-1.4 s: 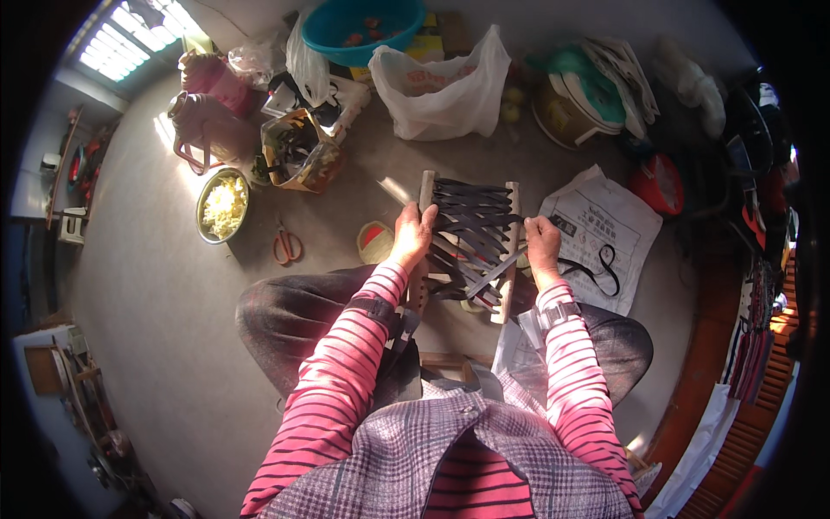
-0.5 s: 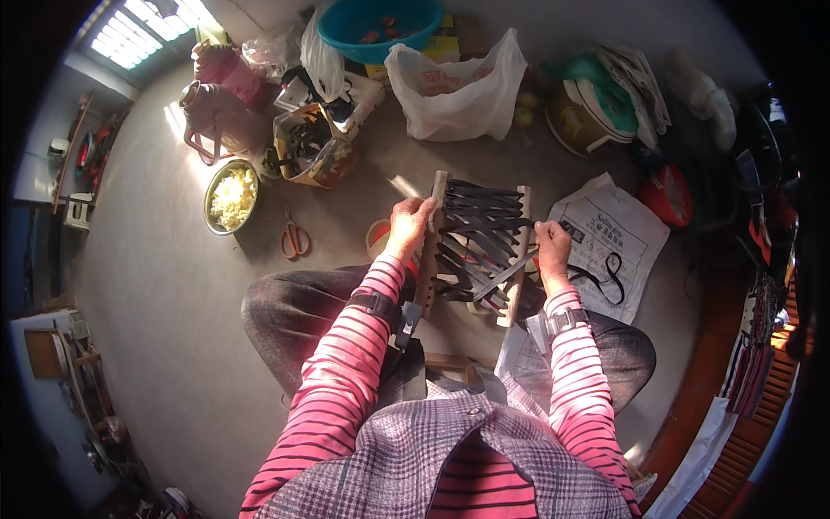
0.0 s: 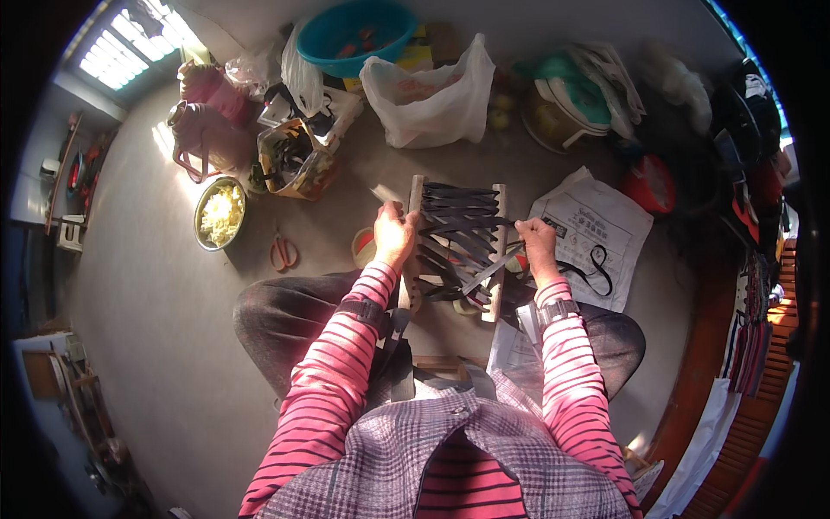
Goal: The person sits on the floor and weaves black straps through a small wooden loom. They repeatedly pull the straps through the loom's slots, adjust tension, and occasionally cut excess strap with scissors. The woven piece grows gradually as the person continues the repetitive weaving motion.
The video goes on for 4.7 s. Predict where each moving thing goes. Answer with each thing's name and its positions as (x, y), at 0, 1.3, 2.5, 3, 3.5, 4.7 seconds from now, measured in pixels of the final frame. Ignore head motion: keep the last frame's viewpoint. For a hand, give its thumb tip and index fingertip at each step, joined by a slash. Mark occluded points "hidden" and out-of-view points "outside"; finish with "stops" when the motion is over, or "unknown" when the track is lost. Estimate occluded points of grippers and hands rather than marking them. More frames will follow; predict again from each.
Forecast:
long black strap: (568, 266) (569, 271) (571, 333) (565, 345) (479, 266) (433, 419)
thin metal weaving needle: hidden (476, 259) (525, 291) hidden hidden hidden
left hand: (413, 215)/(400, 207) (473, 282)/(471, 268) (513, 335)/(516, 340) (525, 281)/(543, 301) (208, 164)/(264, 167) (44, 276)/(45, 263)
right hand: (517, 222)/(519, 232) (528, 242)/(529, 248) (512, 355)/(508, 330) (473, 343)/(482, 313) (591, 280)/(594, 273) (787, 293)/(766, 270)

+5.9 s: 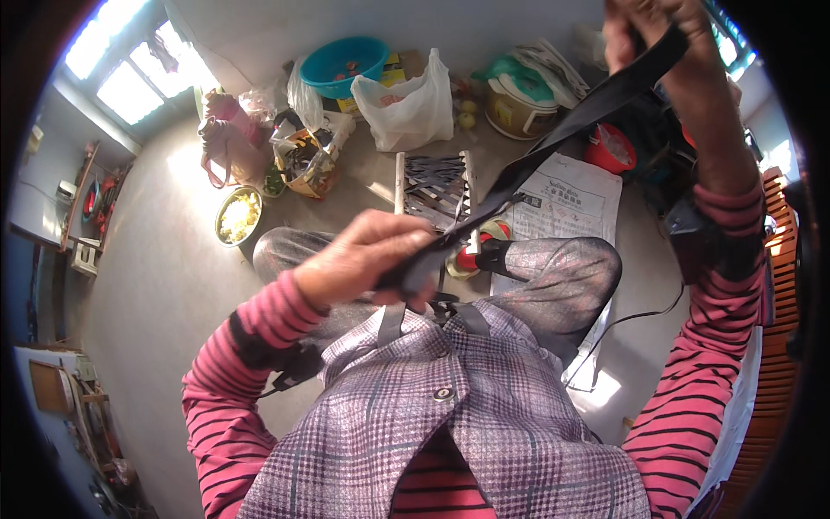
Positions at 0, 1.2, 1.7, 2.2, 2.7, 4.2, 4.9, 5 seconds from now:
long black strap: (521, 169) (326, 67) (267, 103) (223, 137) (193, 165) (351, 203) (351, 193) (350, 194)
thin metal weaving needle: hidden hidden hidden hidden hidden (378, 135) (424, 175) (410, 173)
left hand: (418, 240)/(427, 258) (139, 36)/(168, 6) unknown
right hand: outside/(585, 4) (454, 153)/(462, 160) (448, 192)/(450, 183) (419, 250)/(414, 239) (431, 260)/(432, 256) (479, 202)/(477, 199) (459, 194)/(473, 197) (460, 193)/(471, 195)

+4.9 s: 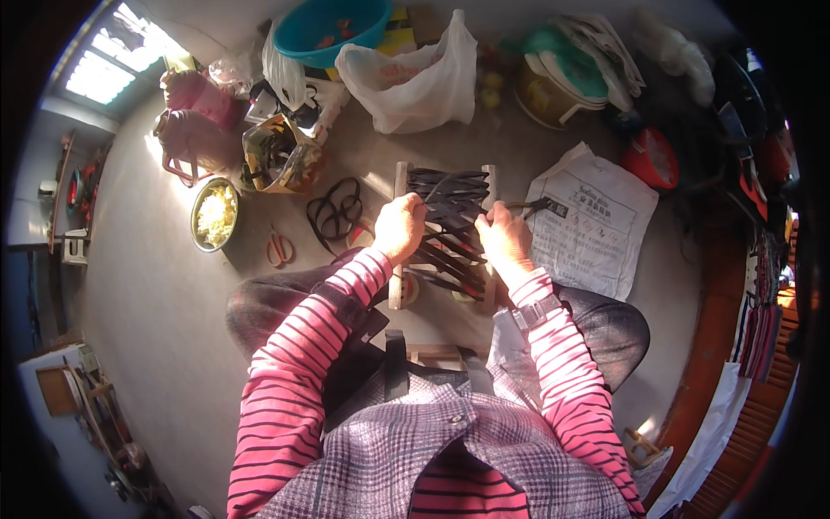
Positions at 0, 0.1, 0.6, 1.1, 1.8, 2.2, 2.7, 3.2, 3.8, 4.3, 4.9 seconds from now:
thin metal weaving needle: (433, 189) (415, 183) (402, 192) (406, 194) hidden hidden hidden hidden hidden hidden hidden
left hand: (424, 208)/(420, 206) (410, 208)/(403, 206) (406, 218)/(391, 215) (408, 216)/(393, 211) (457, 217)/(455, 216) (452, 220)/(448, 224) (449, 211)/(446, 213) (453, 209)/(453, 212) stops
right hand: (476, 216)/(493, 220) (477, 215)/(490, 217) (494, 207)/(499, 215) (495, 213)/(501, 223) (468, 239)/(471, 223) (491, 238)/(492, 237) (497, 227)/(495, 213) (497, 232)/(489, 214) (496, 242)/(489, 222) (496, 238)/(493, 222) (485, 244)/(486, 210)

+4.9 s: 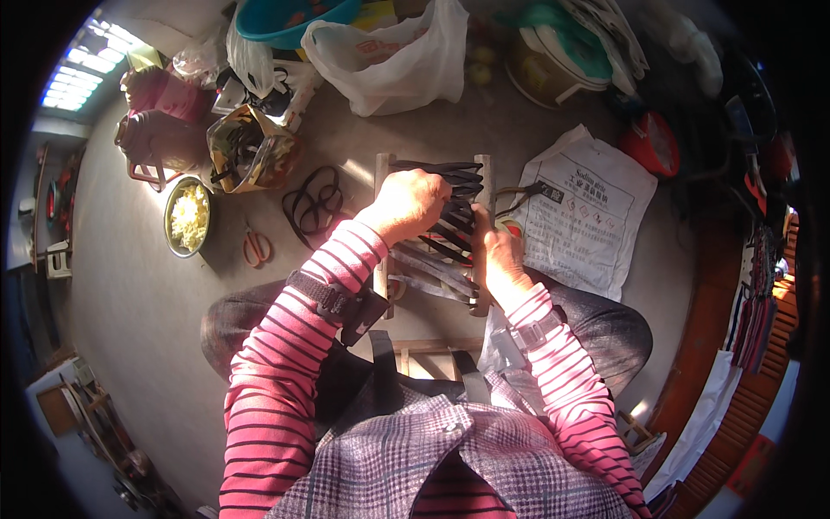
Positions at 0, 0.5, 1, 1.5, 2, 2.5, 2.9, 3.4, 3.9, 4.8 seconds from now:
long black strap: (314, 205) (316, 201) (316, 200) (318, 199) (320, 198) (321, 198) stops
left hand: (437, 201)/(439, 202) (440, 204)/(441, 203) (443, 199)/(443, 201) (448, 202)/(447, 203) (447, 202)/(447, 201) (454, 206)/(452, 204) (451, 206)/(449, 205) (450, 208)/(447, 206) (450, 209)/(447, 207) (458, 209)/(456, 206)
right hand: (477, 239)/(478, 202) (468, 243)/(479, 207) (469, 242)/(476, 209) (471, 244)/(475, 210) (470, 239)/(476, 214) (484, 225)/(497, 214) (494, 206)/(488, 213) stops

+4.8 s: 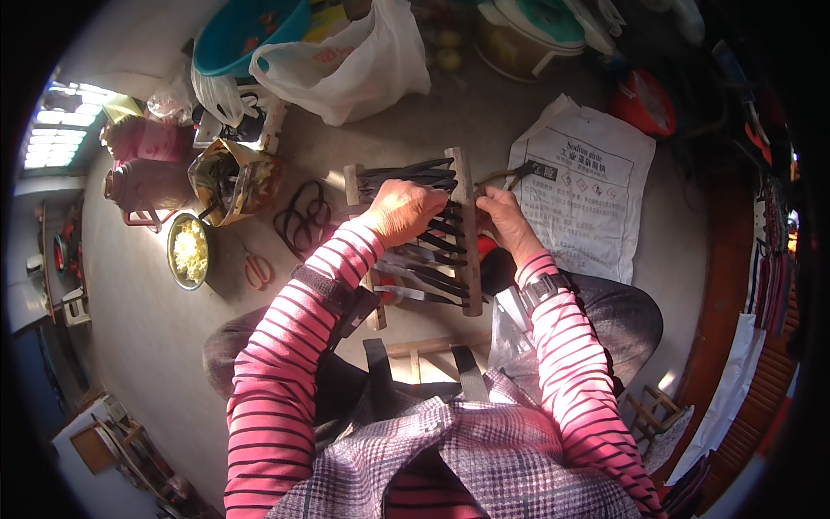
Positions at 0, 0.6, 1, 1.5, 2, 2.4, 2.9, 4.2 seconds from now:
left hand: (437, 208)/(435, 205) (452, 220)/(453, 202) (433, 210)/(433, 202) (360, 221)/(351, 207) (372, 240)/(357, 249) (372, 239)/(361, 251) (373, 242)/(362, 253) (373, 248)/(363, 259)
right hand: (475, 198)/(471, 203) (481, 200)/(478, 211) (502, 193)/(500, 200) (487, 191)/(480, 197) (481, 189)/(474, 191) (486, 189)/(479, 184) (496, 178)/(491, 172) (484, 176)/(480, 176)

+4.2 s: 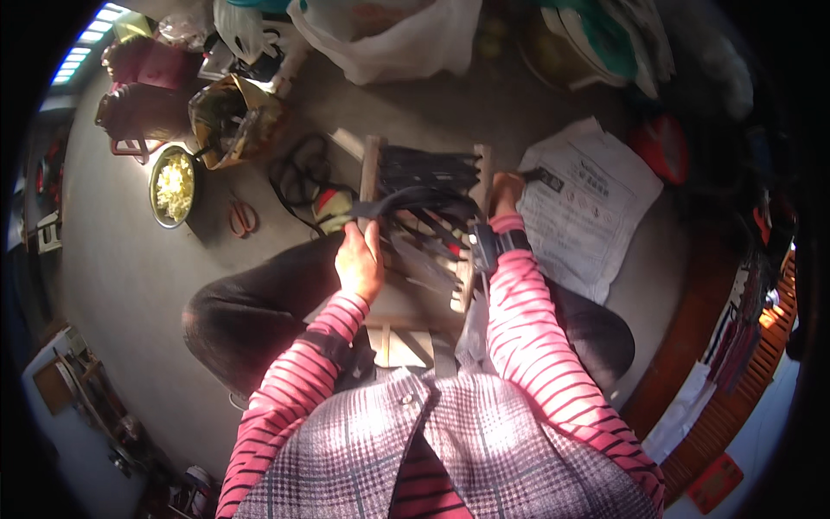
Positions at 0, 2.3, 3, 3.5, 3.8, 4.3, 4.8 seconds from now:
long black strap: (311, 179) (506, 211) (548, 192) (523, 185) (501, 196) (560, 193) (526, 220)
right hand: (495, 171)/(490, 170) (566, 172)/(563, 170) (588, 203)/(591, 201) (546, 191)/(541, 179) (490, 205)/(491, 210) (620, 203)/(621, 202) (498, 197)/(494, 195)

